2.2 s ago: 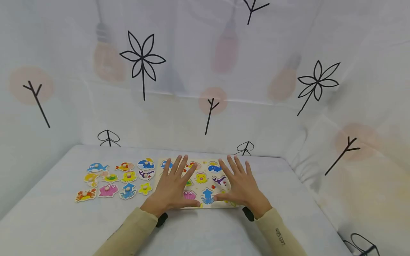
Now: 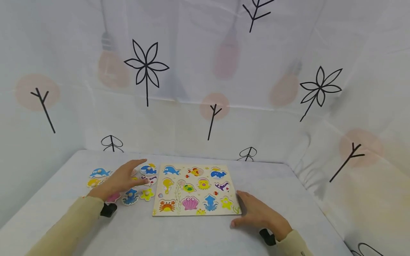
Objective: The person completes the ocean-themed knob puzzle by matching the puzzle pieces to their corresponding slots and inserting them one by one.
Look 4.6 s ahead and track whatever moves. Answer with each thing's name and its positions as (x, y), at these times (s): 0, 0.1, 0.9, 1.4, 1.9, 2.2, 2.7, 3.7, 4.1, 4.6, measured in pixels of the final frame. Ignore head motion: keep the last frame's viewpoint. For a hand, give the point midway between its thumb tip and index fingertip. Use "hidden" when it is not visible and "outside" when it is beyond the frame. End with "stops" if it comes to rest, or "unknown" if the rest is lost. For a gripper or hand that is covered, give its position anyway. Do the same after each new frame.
dark blue whale puzzle piece: (149, 170) (149, 170) (149, 170) (149, 170) (149, 170) (151, 169) (152, 168) (171, 170) (183, 172) (197, 174)
left hand: (152, 172) (151, 171) (158, 169) (157, 169) (157, 169) (156, 170) (156, 169) (175, 170) (189, 172) (203, 174)

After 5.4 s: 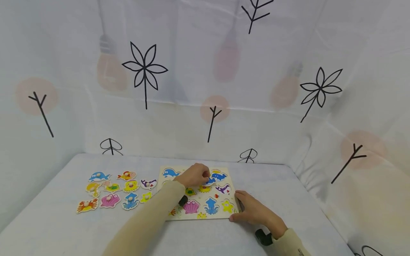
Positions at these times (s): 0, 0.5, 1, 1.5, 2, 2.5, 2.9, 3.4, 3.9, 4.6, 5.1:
dark blue whale puzzle piece: (209, 181) (214, 180) (214, 179) (217, 177) stops
left hand: (215, 181) (219, 180) (220, 181) (222, 180) (223, 179) (225, 178) (226, 177) (226, 177) (228, 180) (226, 179) (223, 179)

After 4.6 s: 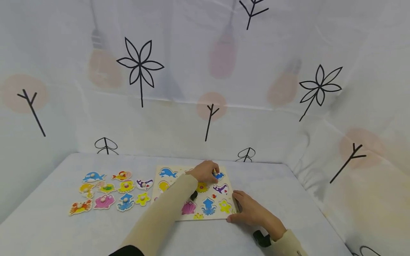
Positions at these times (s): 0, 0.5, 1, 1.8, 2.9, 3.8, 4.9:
red and yellow fish puzzle piece: (122, 176) (122, 176) (122, 176) (122, 176) (122, 176) (124, 174) (173, 173)
left hand: (224, 178) (221, 178) (208, 188) (155, 188) (133, 176) (131, 175) (181, 174)

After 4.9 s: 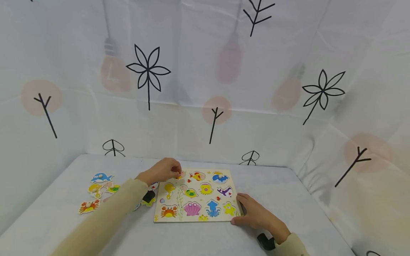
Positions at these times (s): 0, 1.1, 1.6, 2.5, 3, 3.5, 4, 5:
red and yellow fish puzzle piece: (178, 175) (197, 177) stops
left hand: (186, 176) (205, 177) (207, 177) (206, 179) (207, 178) (198, 177) (168, 174) (114, 174)

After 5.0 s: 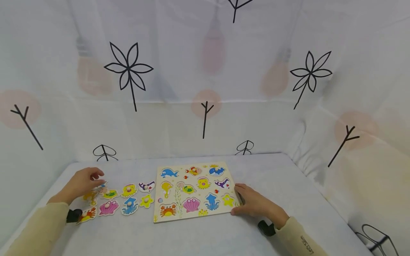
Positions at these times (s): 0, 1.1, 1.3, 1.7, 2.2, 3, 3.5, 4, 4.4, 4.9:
light blue dolphin puzzle piece: (97, 186) (97, 185) (97, 184) (109, 179) (133, 175) (166, 175) (170, 173) stops
left hand: (109, 181) (102, 185) (102, 184) (115, 179) (140, 174) (170, 173) (175, 172) stops

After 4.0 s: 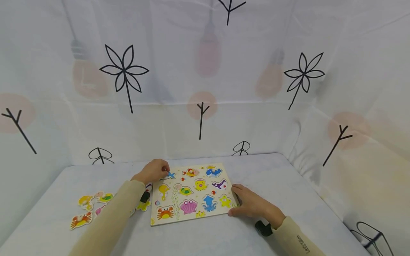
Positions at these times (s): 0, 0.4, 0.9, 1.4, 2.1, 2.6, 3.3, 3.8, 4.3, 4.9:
purple and white shark puzzle piece: (149, 188) (149, 188) (149, 188) (149, 188) (149, 188) (149, 188) (149, 188) (144, 190) (145, 188) (158, 184)
left hand: (174, 174) (173, 174) (174, 174) (173, 175) (170, 174) (156, 185) (151, 192) (151, 193) (152, 191) (165, 186)

